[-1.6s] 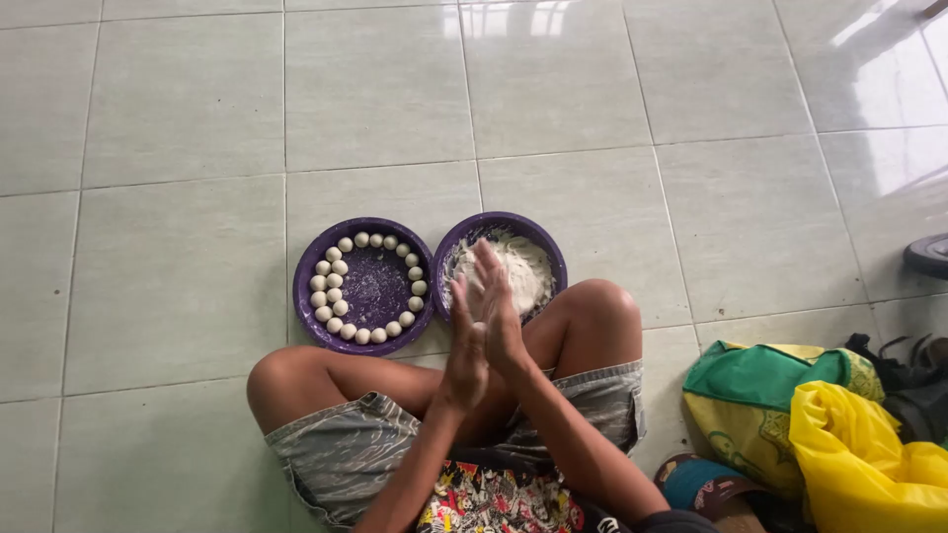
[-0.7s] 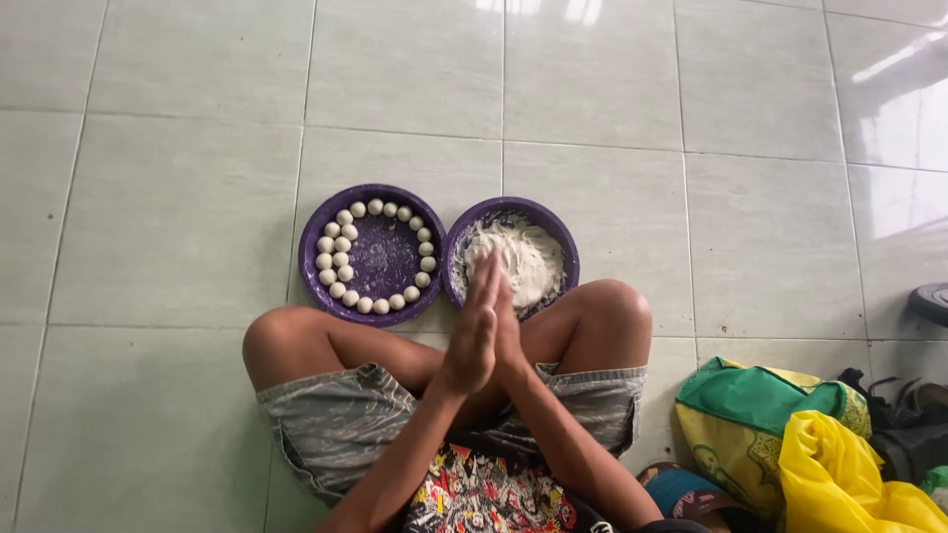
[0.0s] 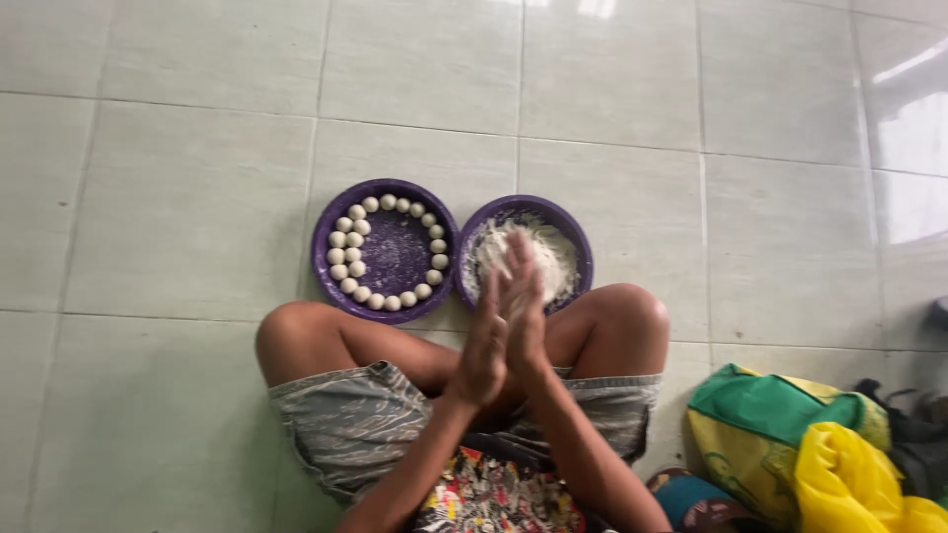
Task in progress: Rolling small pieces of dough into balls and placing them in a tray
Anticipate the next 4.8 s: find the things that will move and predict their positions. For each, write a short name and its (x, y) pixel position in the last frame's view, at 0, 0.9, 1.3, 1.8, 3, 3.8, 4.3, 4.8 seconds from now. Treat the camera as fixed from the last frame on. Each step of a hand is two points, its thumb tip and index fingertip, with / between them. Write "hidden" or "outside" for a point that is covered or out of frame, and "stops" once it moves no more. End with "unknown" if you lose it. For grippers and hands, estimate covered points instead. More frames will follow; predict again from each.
left hand: (504, 321)/(497, 272) (483, 289)/(485, 233) (493, 315)/(505, 258) (483, 306)/(490, 257) (484, 294)/(475, 248) (483, 314)/(493, 259) (485, 312)/(497, 252) (479, 301)/(490, 242)
right hand: (543, 272)/(526, 231) (491, 308)/(477, 269) (537, 265)/(525, 234) (545, 264)/(528, 220) (521, 288)/(493, 251) (541, 268)/(515, 234) (522, 289)/(510, 255) (518, 289)/(505, 256)

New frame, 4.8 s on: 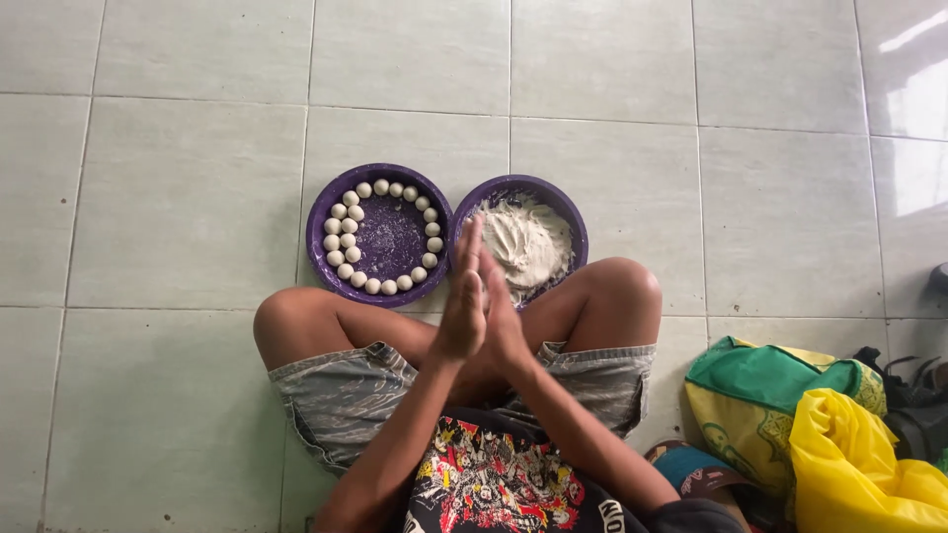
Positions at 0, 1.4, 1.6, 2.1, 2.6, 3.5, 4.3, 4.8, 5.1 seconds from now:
small white dough ball: (484, 299) (475, 296) (488, 315) (501, 301) (494, 301) (501, 301) (475, 299) (486, 297) (512, 301)
left hand: (467, 274)/(477, 217) (456, 262)/(468, 209) (463, 272)/(472, 217) (488, 305)/(496, 250) (484, 296)/(490, 231) (495, 314)/(499, 260) (454, 261)/(455, 215) (474, 268)/(474, 227) (515, 321)/(513, 273)
right hand: (506, 262)/(494, 232) (479, 267)/(469, 230) (514, 260)/(493, 218) (535, 247)/(520, 212) (522, 265)/(509, 234) (541, 234)/(528, 205) (502, 270)/(482, 236) (513, 272)/(491, 240) (554, 236)/(538, 213)

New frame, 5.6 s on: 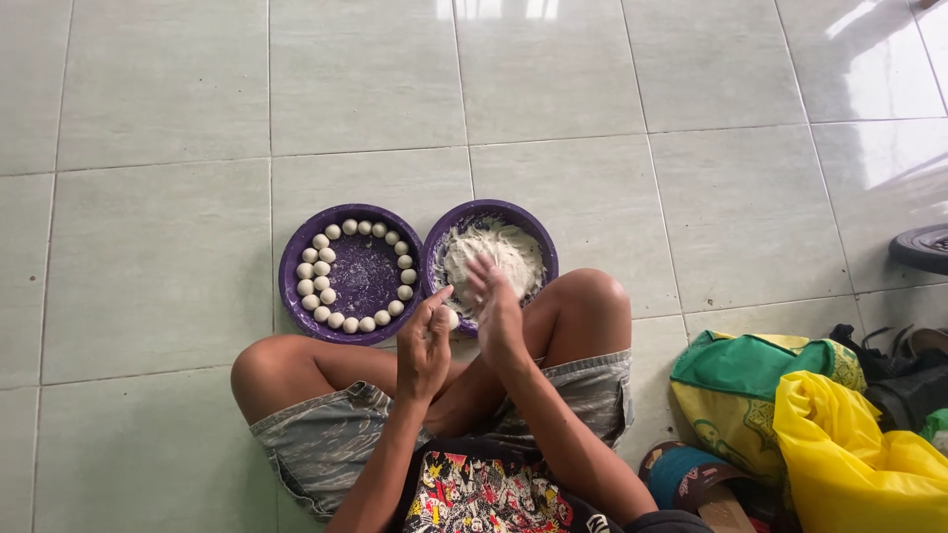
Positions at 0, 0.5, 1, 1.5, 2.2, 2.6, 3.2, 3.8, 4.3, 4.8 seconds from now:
small white dough ball: (450, 318) (450, 315) (459, 320) (461, 327) (463, 322) (462, 319) (460, 314) (454, 311) (461, 309) (449, 297)
left hand: (443, 309)/(452, 286) (415, 294)/(432, 267) (419, 286)/(411, 245) (427, 297)/(424, 249) (441, 296)/(443, 251) (442, 296)/(444, 252) (447, 306)/(449, 262) (440, 294)/(446, 249) (443, 289)/(447, 243) (428, 283)/(431, 234)
right hand: (497, 265)/(477, 252) (464, 287)/(441, 283) (466, 281)/(459, 247) (469, 282)/(461, 251) (475, 269)/(467, 235) (469, 296)/(461, 264) (487, 257)/(485, 225) (473, 286)/(470, 253) (481, 277)/(477, 243) (459, 283)/(449, 251)

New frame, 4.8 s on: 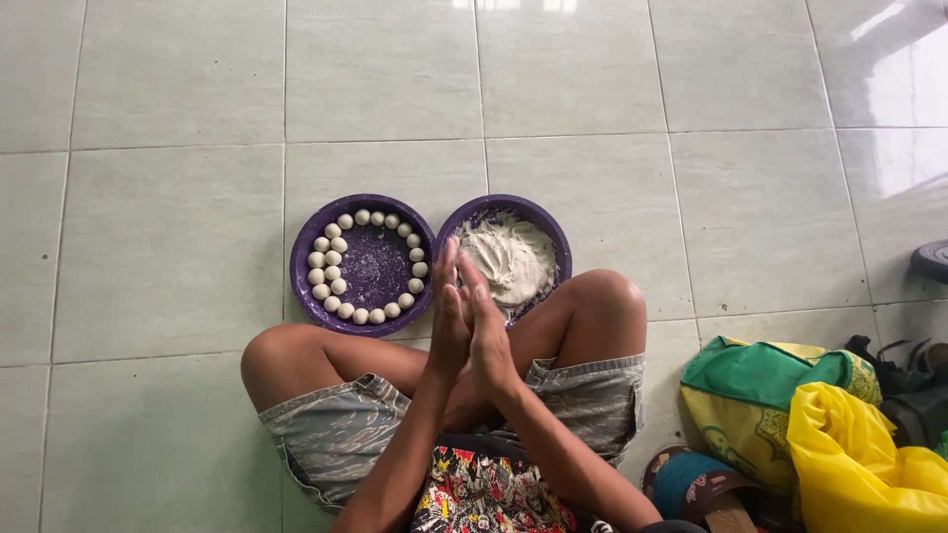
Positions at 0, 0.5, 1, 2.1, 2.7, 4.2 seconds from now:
small white dough ball: (465, 296) (476, 310) hidden (468, 320) (452, 315) (349, 295)
left hand: (445, 281)/(450, 231) (448, 287)/(450, 236) (445, 284)/(446, 236) (449, 292)/(455, 238) (418, 272)/(423, 228) (327, 268)/(329, 258)
right hand: (477, 283)/(467, 249) (488, 275)/(481, 242) (485, 284)/(472, 252) (479, 297)/(473, 273) (467, 310)/(454, 277) (358, 292)/(352, 283)

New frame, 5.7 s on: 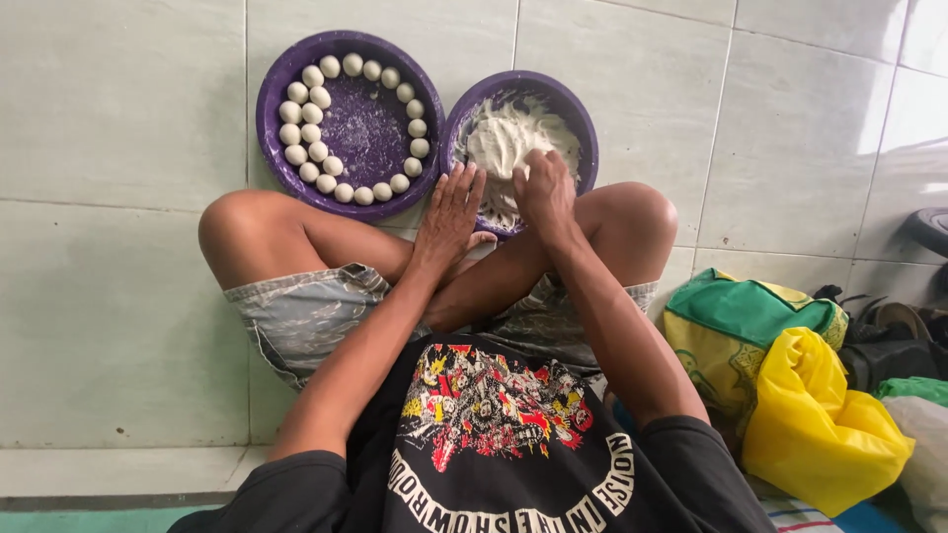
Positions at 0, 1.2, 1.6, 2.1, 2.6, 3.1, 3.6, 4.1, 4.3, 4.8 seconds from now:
left hand: (496, 240)/(484, 172) (498, 241)/(484, 170) (496, 240)/(484, 170) (504, 229)/(485, 170) (521, 226)/(509, 178) (509, 211)/(493, 166) (516, 221)/(513, 179) (503, 207)/(500, 175) (494, 202)/(494, 178) (501, 207)/(490, 208)
right hand: (514, 170)/(525, 167) (513, 188)/(507, 183) (532, 152)/(527, 144) (499, 172)/(501, 166) (512, 172)/(514, 166) (521, 137)/(523, 144) (513, 163)/(510, 164) (520, 128)/(524, 140) (517, 130)/(524, 141) (523, 149)/(527, 122)

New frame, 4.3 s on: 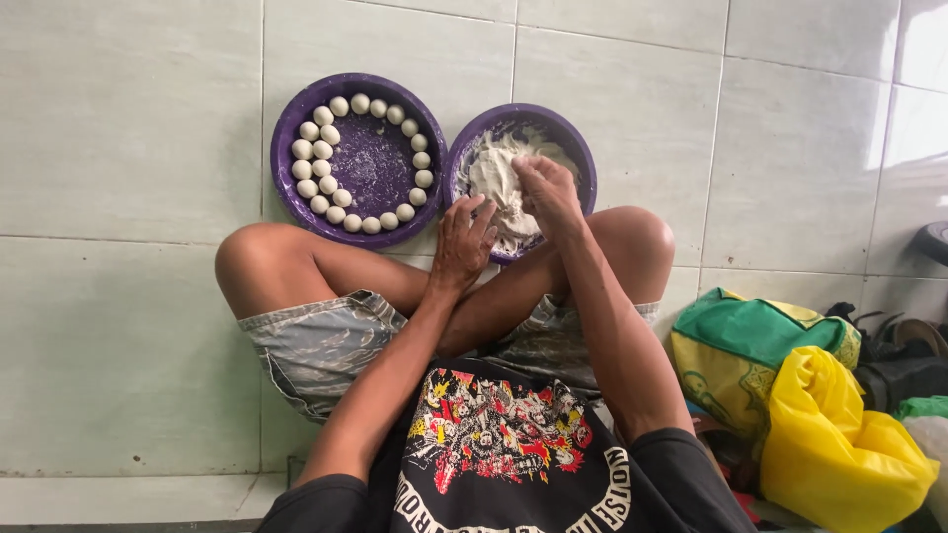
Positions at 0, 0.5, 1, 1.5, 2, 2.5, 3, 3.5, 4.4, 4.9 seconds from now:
small pinch of white dough: hidden (519, 171) (520, 178) (509, 206) (528, 186) (508, 181) (519, 175) (532, 168) (534, 184) (533, 182)
left hand: (495, 227)/(494, 204) (502, 231)/(492, 233) (495, 225)/(493, 219) stops
right hand: (514, 158)/(521, 168) (521, 177)/(524, 151) (522, 164)/(523, 164) (507, 207)/(516, 197) (534, 183)/(523, 176) (514, 174)/(514, 160) (513, 160)/(512, 165) (528, 159)/(526, 171) (524, 184)/(521, 186) (535, 186)/(528, 182)

